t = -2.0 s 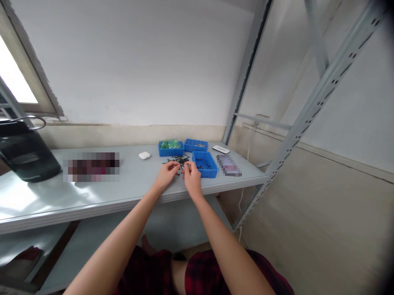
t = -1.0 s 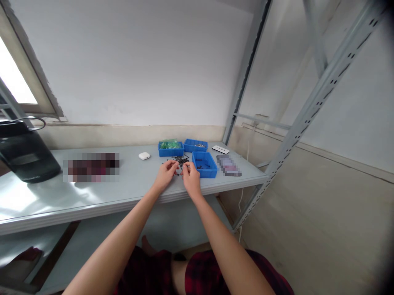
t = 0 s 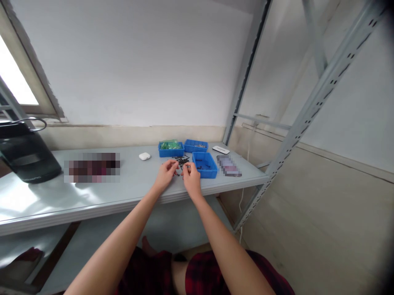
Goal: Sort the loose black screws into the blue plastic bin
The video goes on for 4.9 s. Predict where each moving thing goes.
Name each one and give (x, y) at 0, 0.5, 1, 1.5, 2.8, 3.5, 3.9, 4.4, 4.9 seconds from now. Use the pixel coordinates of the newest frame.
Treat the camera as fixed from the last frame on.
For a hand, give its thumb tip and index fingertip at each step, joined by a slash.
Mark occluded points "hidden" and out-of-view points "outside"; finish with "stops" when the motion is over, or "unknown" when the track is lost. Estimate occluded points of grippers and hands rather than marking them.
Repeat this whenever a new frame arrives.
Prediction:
black screw: (182, 166) (183, 165) (206, 163) hidden hidden hidden hidden hidden hidden
left hand: (179, 164)/(179, 164) (178, 163)/(179, 164) (169, 167)/(172, 165) (176, 174)/(179, 173) (180, 166)/(181, 171) stops
right hand: (185, 166)/(183, 166) (184, 165)/(182, 165) (205, 161)/(203, 160) (180, 174)/(176, 174) (185, 170)/(182, 167) (186, 170)/(183, 168) (185, 170)/(183, 168) (184, 171)/(183, 168) (184, 172)/(183, 171)

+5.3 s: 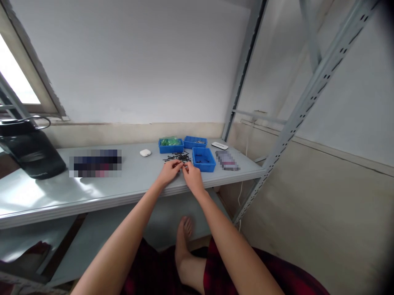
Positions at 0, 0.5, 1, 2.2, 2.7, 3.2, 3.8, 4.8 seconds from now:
left hand: (183, 164)/(184, 168) (182, 165)/(184, 166) (183, 166)/(183, 165) (179, 164)/(182, 160) (181, 166)/(182, 159) (182, 164)/(183, 167) stops

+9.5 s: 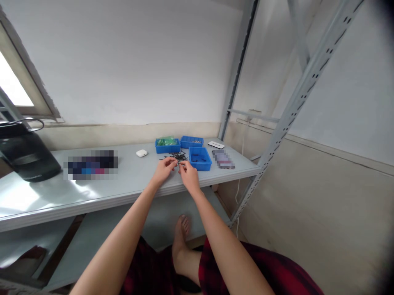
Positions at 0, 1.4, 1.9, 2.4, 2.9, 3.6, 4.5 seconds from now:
black screw: (179, 162) (182, 163) (179, 162) (178, 162) (177, 159) (183, 153) (178, 163)
left hand: (177, 162)/(178, 162) (180, 164)/(180, 165) (176, 162)/(177, 162) (177, 163)/(179, 163) (173, 158)/(175, 160) (170, 165)/(173, 162) (175, 164)/(178, 165)
right hand: (180, 165)/(178, 164) (182, 163)/(180, 163) (181, 163)/(180, 162) (179, 163)/(178, 164) (180, 160)/(178, 158) (185, 155)/(183, 154) (178, 164)/(177, 160)

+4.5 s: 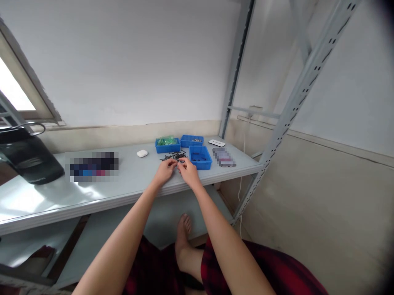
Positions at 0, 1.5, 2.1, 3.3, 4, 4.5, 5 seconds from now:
black screw: (178, 162) (177, 162) (178, 158) (178, 161) (181, 161) (183, 159) (194, 158)
right hand: (179, 163)/(177, 159) (180, 165)/(177, 164) (180, 164)/(178, 161) (179, 164)/(177, 165) (182, 161)/(180, 162) (184, 158)/(183, 158) (192, 158)/(192, 155)

